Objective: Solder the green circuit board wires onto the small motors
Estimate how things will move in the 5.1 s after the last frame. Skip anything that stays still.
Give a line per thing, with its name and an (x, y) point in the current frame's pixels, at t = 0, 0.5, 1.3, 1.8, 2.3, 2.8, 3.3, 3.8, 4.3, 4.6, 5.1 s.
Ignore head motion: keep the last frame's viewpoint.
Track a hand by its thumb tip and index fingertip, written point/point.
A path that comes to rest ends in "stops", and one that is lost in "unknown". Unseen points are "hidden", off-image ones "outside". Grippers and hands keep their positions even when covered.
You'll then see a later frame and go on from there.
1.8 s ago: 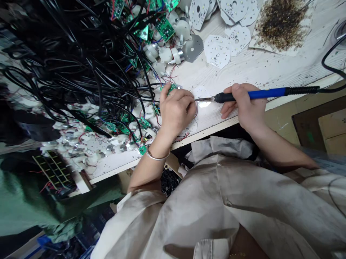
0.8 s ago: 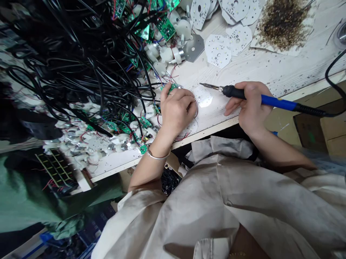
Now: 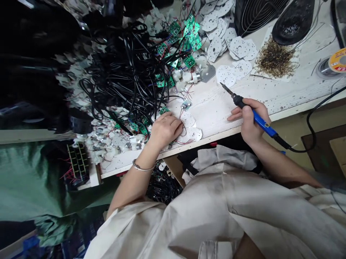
blue soldering iron: (252, 114) (248, 95) (227, 90) (227, 89) (226, 91) (224, 94) (228, 91) (226, 106) (302, 94) (310, 96) (330, 89)
green circuit board with black cable: hidden hidden hidden hidden hidden hidden hidden hidden (190, 100) (199, 81) (205, 84)
small switch board with red and black wires: (185, 106) (185, 106) (185, 106) (185, 106) (185, 106) (185, 106) (185, 106) (185, 106) (195, 122) (210, 101) (208, 98)
bundle of black cables: (124, 79) (124, 79) (124, 79) (124, 79) (124, 79) (127, 74) (127, 84) (118, 76) (120, 81) (123, 81) (134, 89)
left hand: (181, 123)/(180, 125) (182, 121)/(180, 122) (146, 53)/(148, 46) (90, 100)/(90, 91) (126, 141)/(124, 131) (136, 95)/(124, 101) (103, 112)/(102, 104) (160, 66)/(160, 65) (165, 101)/(163, 98) (177, 98)/(172, 86) (209, 111)/(211, 116)
right hand: (245, 106)/(242, 101) (237, 95)/(235, 86) (227, 93)/(217, 85) (225, 92)/(216, 86) (225, 96)/(217, 88) (223, 99)/(215, 91) (221, 101)/(218, 87) (216, 121)/(215, 106) (305, 93)/(298, 76) (318, 89)/(307, 69) (340, 69)/(316, 69)

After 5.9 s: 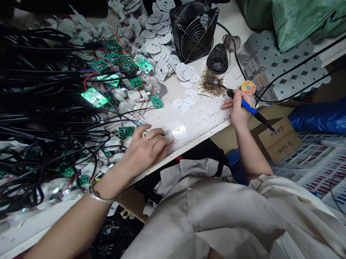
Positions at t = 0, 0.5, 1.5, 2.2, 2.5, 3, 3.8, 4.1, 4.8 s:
blue soldering iron: (242, 102) (215, 128) (188, 132) (213, 132) (211, 123) (210, 120) (189, 136) stops
left hand: (167, 143)/(167, 145) (165, 140)/(166, 133) (165, 136)/(166, 138) (170, 135)/(173, 137) (171, 135)/(172, 138) (171, 135)/(173, 137) (170, 132)/(173, 134) (169, 131)/(172, 133) (171, 131)/(170, 133)
right hand: (237, 91)/(231, 91) (211, 121)/(206, 118) (182, 137)/(181, 138) (202, 126)/(197, 130) (199, 113)/(196, 123) (198, 110)/(196, 121) (182, 141)/(177, 129) stops

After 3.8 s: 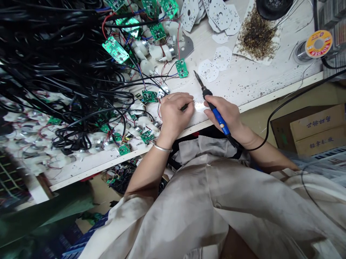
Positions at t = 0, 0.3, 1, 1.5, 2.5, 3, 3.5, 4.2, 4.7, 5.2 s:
blue soldering iron: (213, 109) (213, 108) (213, 108) (211, 108) (238, 112) (239, 111) (240, 110) (213, 111) (213, 112) (288, 75)
left hand: (191, 101)/(195, 105) (191, 101)/(194, 103) (193, 100)/(191, 104) (191, 102)/(190, 104) (189, 104)/(191, 108) (188, 104)/(190, 108) (188, 104)/(190, 108) (189, 105)/(190, 108) (161, 67)/(160, 70) (151, 53)/(151, 55)
right hand: (204, 113)/(200, 99) (205, 113)/(201, 98) (205, 112)/(201, 99) (205, 112)/(200, 99) (224, 102)/(217, 108) (228, 100)/(221, 108) (230, 102)/(222, 103) (206, 112)/(202, 103) (206, 111)/(202, 104) (289, 59)/(280, 51)

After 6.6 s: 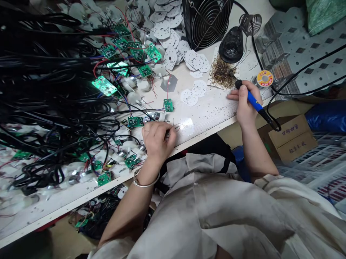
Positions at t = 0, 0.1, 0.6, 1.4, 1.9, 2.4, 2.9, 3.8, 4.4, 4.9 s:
blue soldering iron: (249, 96) (249, 95) (251, 96) (223, 134) stops
left hand: (172, 128)/(173, 130) (171, 127)/(172, 129) (173, 130)/(175, 131) (179, 131)/(179, 135) (179, 131)/(179, 135) (179, 131)/(179, 134) (179, 131)/(179, 135) (179, 131)/(180, 135) (180, 133)/(178, 138) (179, 134)/(179, 138)
right hand: (243, 87)/(240, 83) (243, 86)/(241, 82) (248, 85)/(243, 83) (211, 127)/(210, 130) (208, 129)/(207, 130) (215, 126)/(211, 128) (209, 129)/(206, 130) (215, 126)/(211, 127) (214, 127)/(209, 129) (210, 127)/(206, 131)

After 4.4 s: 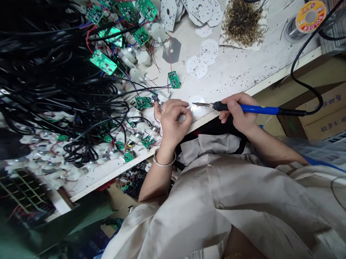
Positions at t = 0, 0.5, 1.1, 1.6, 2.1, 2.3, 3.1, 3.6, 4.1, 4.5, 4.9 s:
blue soldering iron: (241, 108) (239, 107) (237, 107) (240, 107) (224, 109) (221, 108) (228, 105) (240, 71) (245, 69) (249, 68) (252, 66)
left hand: (189, 111)/(188, 117) (188, 112)/(188, 117) (188, 112)/(189, 116) (191, 115)/(191, 118) (193, 111)/(192, 113) stops
right hand: (228, 99)/(222, 103) (224, 99)/(218, 106) (221, 101)/(216, 107) (231, 103)/(226, 103) (215, 106)/(217, 100) (212, 102)/(214, 100) (219, 100)/(216, 94) (236, 64)/(231, 56) (239, 66)/(234, 57) (243, 64)/(239, 53) (243, 63)/(240, 53)

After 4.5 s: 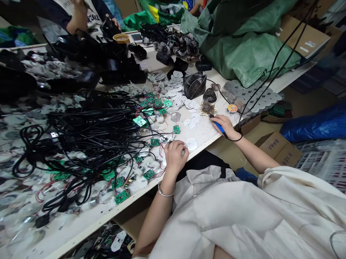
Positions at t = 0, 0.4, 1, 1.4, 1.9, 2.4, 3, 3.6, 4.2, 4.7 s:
left hand: (185, 148)/(186, 151) (185, 148)/(186, 151) (185, 148)/(186, 151) (184, 148)/(185, 151) (184, 148)/(185, 151) (184, 148)/(185, 151) (184, 149)/(185, 151) (184, 148)/(186, 151) (187, 150)/(188, 152) (191, 146)/(192, 144)

